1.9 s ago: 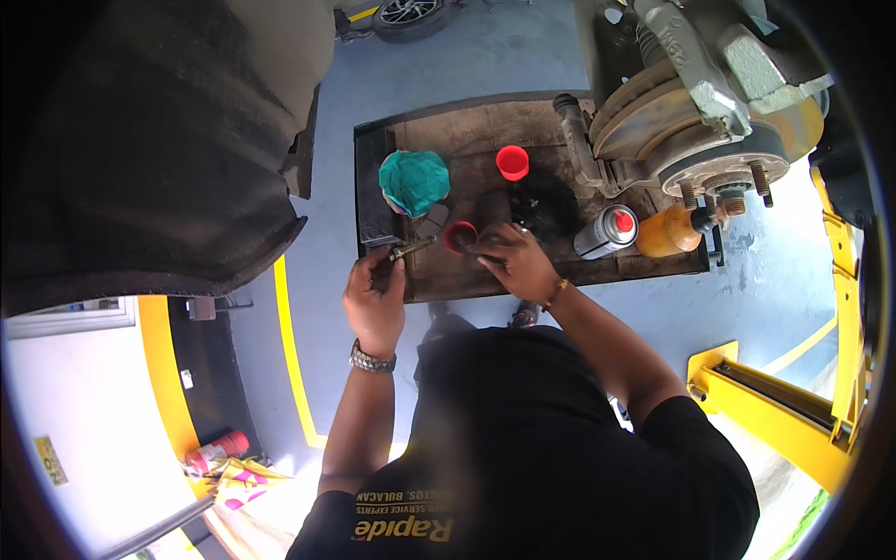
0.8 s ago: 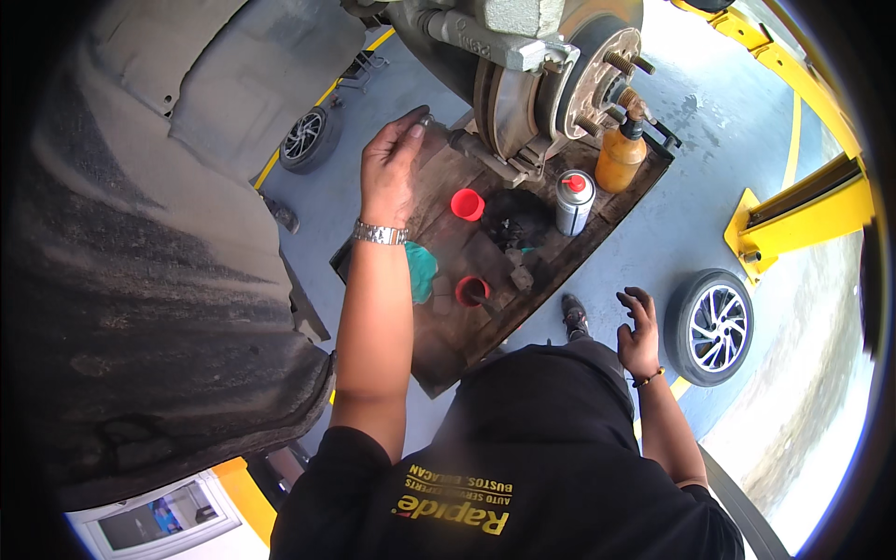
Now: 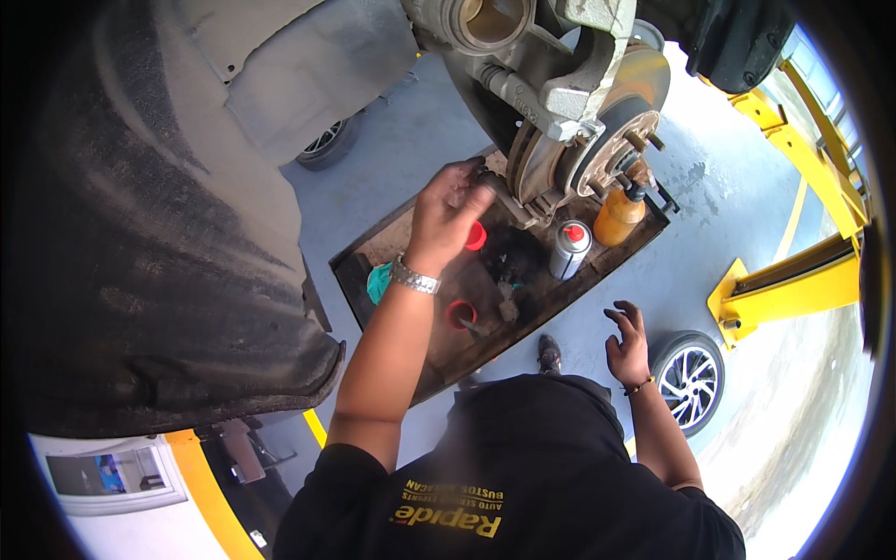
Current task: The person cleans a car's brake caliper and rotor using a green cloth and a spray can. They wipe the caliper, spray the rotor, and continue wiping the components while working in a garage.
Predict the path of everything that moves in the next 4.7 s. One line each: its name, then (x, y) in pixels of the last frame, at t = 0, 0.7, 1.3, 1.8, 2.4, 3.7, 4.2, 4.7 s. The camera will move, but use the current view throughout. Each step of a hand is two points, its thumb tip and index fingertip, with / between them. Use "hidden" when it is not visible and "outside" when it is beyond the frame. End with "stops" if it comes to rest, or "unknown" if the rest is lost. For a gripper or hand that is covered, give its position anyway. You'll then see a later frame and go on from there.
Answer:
metal caliper slide pin: (483, 174) (482, 176) (478, 179) (477, 177) (472, 179) (479, 176) (468, 170) (463, 175)
left hand: (495, 195)/(479, 164) (527, 234)/(460, 161) (464, 174)/(475, 171) (465, 172)/(476, 168) (464, 172)/(474, 169) (470, 168)/(470, 176) (459, 164)/(460, 170) (457, 169)/(461, 169)
right hand: (617, 340)/(609, 313) (633, 315)/(623, 293) (630, 327)/(620, 308) (621, 336)/(614, 316) (631, 338)/(626, 317) (623, 348)/(616, 328) (637, 347)/(631, 327) (633, 346)/(628, 326)

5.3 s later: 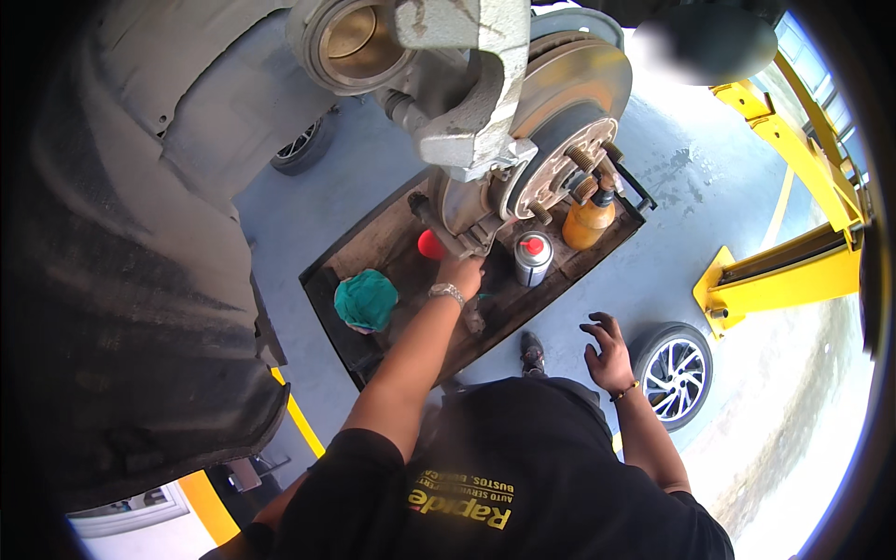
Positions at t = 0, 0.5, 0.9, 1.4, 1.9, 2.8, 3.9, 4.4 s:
stained dark green cloth: (491, 273) (446, 285) (459, 306) (495, 307) (486, 303) hidden hidden hidden
silver brake caliper: (417, 63) (417, 63) (417, 63) (417, 63) (417, 63) (398, 32) (391, 43) (356, 56)
left hand: (481, 269)/(482, 256) (442, 276)/(449, 258) (441, 302)/(449, 286) (479, 293)/(459, 295) (362, 228)/(350, 199) outside (282, 15)/outside (262, 34)/(310, 9)
right hand: (591, 348)/(585, 328) (522, 331)/(503, 298) (482, 305)/(464, 275) (505, 302)/(480, 303) (489, 302)/(482, 298) unknown

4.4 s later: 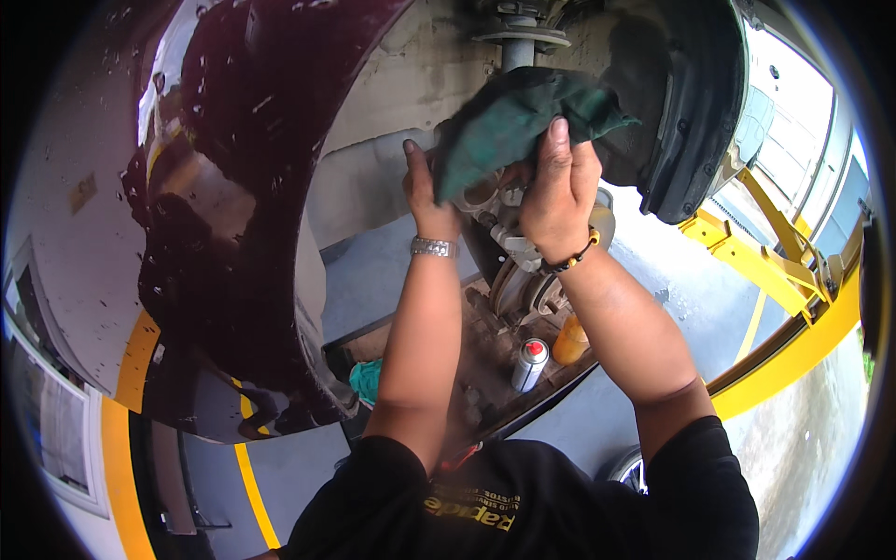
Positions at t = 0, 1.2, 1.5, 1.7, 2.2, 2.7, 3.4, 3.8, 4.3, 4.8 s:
stained dark green cloth: (521, 123) (545, 148) (532, 143) (437, 211) (416, 148) (524, 70) (578, 97) (576, 171) (575, 148) (581, 178)
silver brake caliper: (479, 189) (464, 172) (462, 161) (416, 160) (425, 168) (432, 175) (525, 131) stops
left hand: (419, 145)/(446, 143) (418, 147)/(451, 140) (428, 140)/(453, 144) (420, 159)/(466, 147) (373, 161)/(394, 132) (369, 186)/(405, 160) (518, 129)/(498, 133) (520, 126)/(497, 135) (514, 132)/(487, 138) (514, 136)/(487, 145)
right hand: (553, 119)/(528, 129) (580, 150)/(557, 134) (542, 145)/(535, 135) (434, 241)/(448, 212) (402, 139)/(410, 129) (528, 72)/(529, 65) (584, 83)/(578, 100) (551, 177)/(556, 159) (566, 121)/(573, 144) (556, 179)/(558, 180)

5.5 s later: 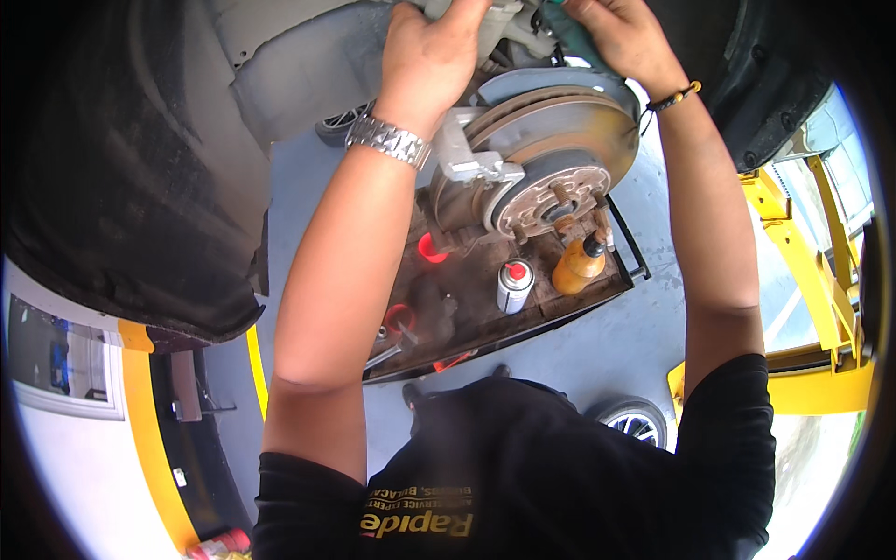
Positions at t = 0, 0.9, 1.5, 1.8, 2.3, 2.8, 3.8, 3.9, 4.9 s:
stained dark green cloth: (577, 35) (469, 252) (424, 341) (424, 341) (424, 341) (424, 341) (704, 159) (610, 59) (651, 33)
silver brake caliper: (483, 21) (494, 5) outside outside outside (486, 7) (490, 2) outside outside
spray can with red nozzle: (514, 286) (510, 274) (676, 199) (662, 178) (637, 215) (504, 296) (495, 296) stops
left hand: outside outside/(442, 10) outside/(459, 8) outside/(459, 11) outside/(456, 13) outside outside/(449, 3) outside/(436, 6) (498, 8)/(456, 4)
right hand: (571, 4)/(551, 9) (496, 294)/(508, 255) (646, 171)/(700, 102) (638, 131)/(672, 47) (608, 205)/(640, 117) (486, 306)/(510, 273) (651, 164)/(660, 136) (603, 69)/(610, 50) (662, 6)/(664, 5)

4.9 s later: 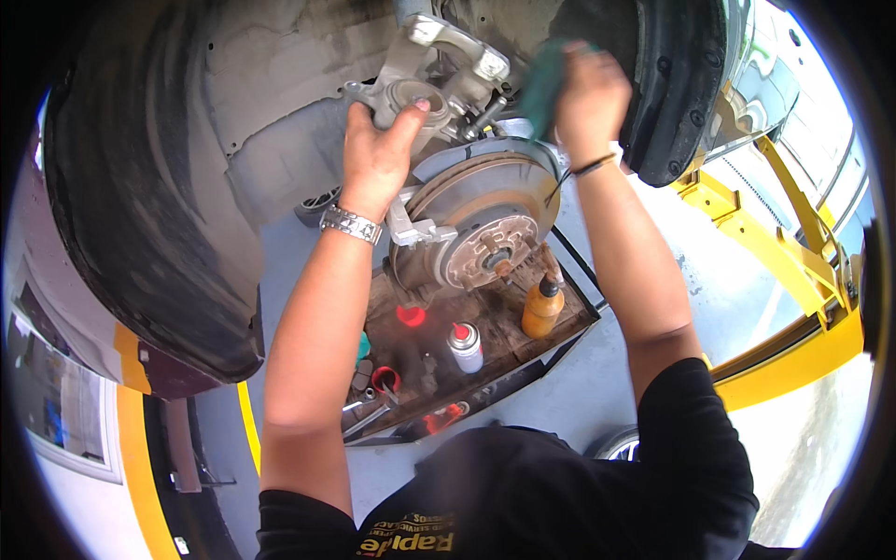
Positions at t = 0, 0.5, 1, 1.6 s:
stained dark green cloth: (546, 87) (516, 133) (476, 125) (490, 122)
silver brake caliper: (431, 84) (422, 87) (401, 113) (419, 130)
left hand: (422, 98)/(394, 97) (393, 92)/(390, 102) (377, 85)/(394, 86) (399, 80)/(414, 81)
right hand: (560, 56)/(564, 54) (494, 96)/(491, 88) (444, 76)/(470, 82) (475, 60)/(499, 68)

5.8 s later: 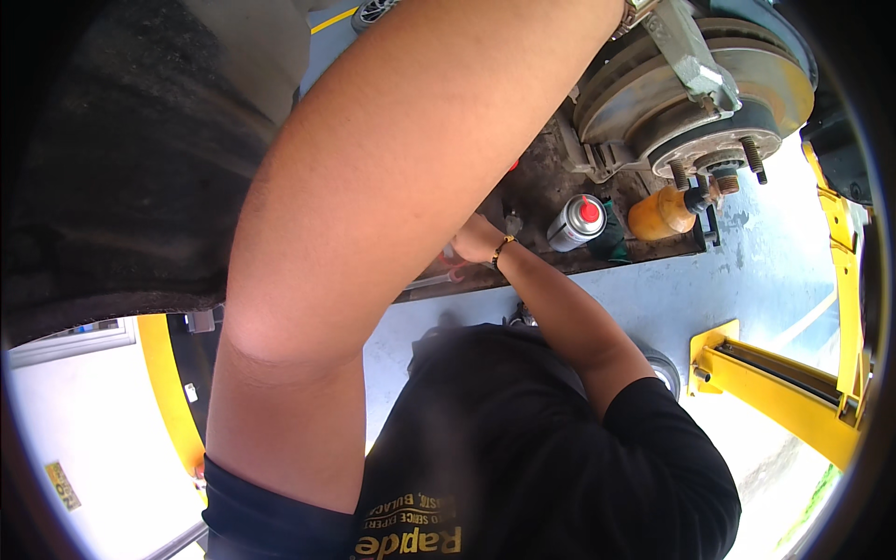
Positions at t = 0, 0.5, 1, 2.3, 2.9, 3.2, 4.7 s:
right hand: (443, 234)/(444, 225) (454, 233)/(455, 222) (482, 230)/(488, 223) unknown

